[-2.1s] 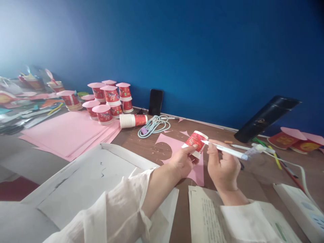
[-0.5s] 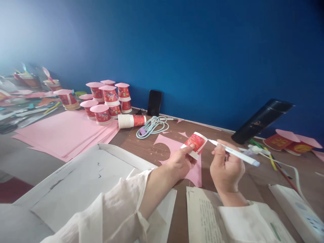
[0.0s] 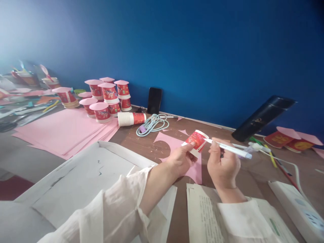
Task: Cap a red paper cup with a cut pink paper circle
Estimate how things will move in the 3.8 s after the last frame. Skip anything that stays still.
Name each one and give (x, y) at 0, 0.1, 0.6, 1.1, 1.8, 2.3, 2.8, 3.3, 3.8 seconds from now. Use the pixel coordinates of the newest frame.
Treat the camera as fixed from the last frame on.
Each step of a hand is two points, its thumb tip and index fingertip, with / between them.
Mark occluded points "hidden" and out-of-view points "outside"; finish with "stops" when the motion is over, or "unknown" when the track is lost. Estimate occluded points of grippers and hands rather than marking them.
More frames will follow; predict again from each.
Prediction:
white marker pen: (228, 148) (227, 148) (226, 148) (227, 149) (225, 147) (226, 147) (222, 146) (226, 149) (220, 148)
right hand: (214, 143)/(212, 140) (213, 143)/(211, 141) (214, 144)/(211, 141) (214, 143)/(212, 140) (213, 143)/(210, 140) (213, 143)/(210, 139) (210, 142)/(208, 139) (212, 144)/(210, 139) (208, 144)/(205, 141)

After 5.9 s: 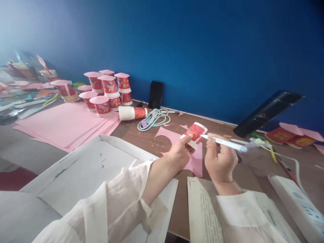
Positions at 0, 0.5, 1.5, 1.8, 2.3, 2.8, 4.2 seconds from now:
left hand: (195, 133)/(193, 133) (199, 133)/(194, 135) (203, 136)/(200, 137) (200, 135)/(196, 137) (200, 135)/(197, 136) (198, 137)/(194, 136) (197, 137)/(195, 135)
right hand: (211, 138)/(209, 135) (207, 139)/(205, 134) (204, 138)/(202, 134) (211, 139)/(209, 134) (206, 139)/(205, 135) stops

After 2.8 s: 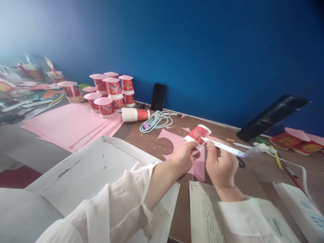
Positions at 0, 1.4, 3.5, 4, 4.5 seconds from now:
red paper cup: (198, 136) (199, 136) (206, 142) (205, 135) (202, 133)
white marker pen: (223, 146) (223, 147) (226, 147) (231, 149) (227, 146)
left hand: (201, 141)/(197, 139) (200, 140)/(197, 139) (197, 141)/(200, 140) (209, 145)/(206, 144) (200, 143)/(202, 143)
right hand: (208, 143)/(207, 139) (210, 143)/(208, 138) (219, 137)/(215, 137) (225, 137)/(222, 137) (221, 142)/(224, 136)

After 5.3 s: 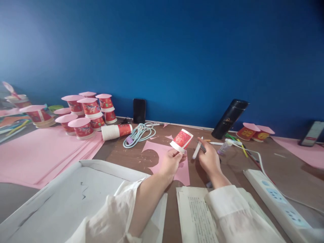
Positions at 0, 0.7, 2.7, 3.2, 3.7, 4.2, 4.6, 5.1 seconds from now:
red paper cup: (182, 140) (190, 143) (183, 147) (179, 149) (175, 153) (170, 161) (173, 159) (171, 159)
white marker pen: (197, 148) hidden hidden hidden hidden (175, 144) stops
left hand: (183, 152)/(185, 152) (187, 156)/(192, 155) unknown
right hand: (200, 149)/(197, 138) (197, 140)/(192, 138) (182, 151)/(184, 140) (178, 154)/(180, 143) (172, 158)/(175, 143) (168, 165)/(169, 150) (170, 161)/(172, 148) (168, 161)/(171, 147)

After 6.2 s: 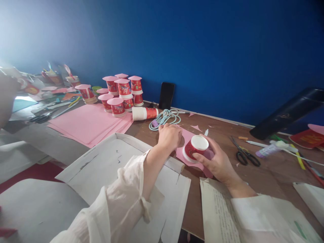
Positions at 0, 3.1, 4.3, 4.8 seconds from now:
white marker pen: (206, 134) hidden (210, 148) (210, 147)
left hand: (180, 132)/(181, 136) (205, 152)/(207, 142) (206, 150)/(209, 139) (206, 149)/(209, 139)

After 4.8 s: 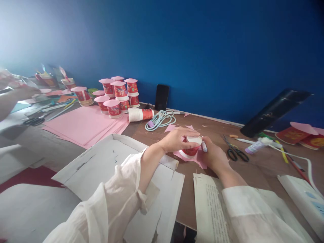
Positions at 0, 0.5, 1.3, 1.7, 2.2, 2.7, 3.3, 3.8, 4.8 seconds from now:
white marker pen: (204, 145) (201, 151) (197, 163) (198, 163) (206, 162) (211, 157) (213, 153) (212, 147) (208, 136)

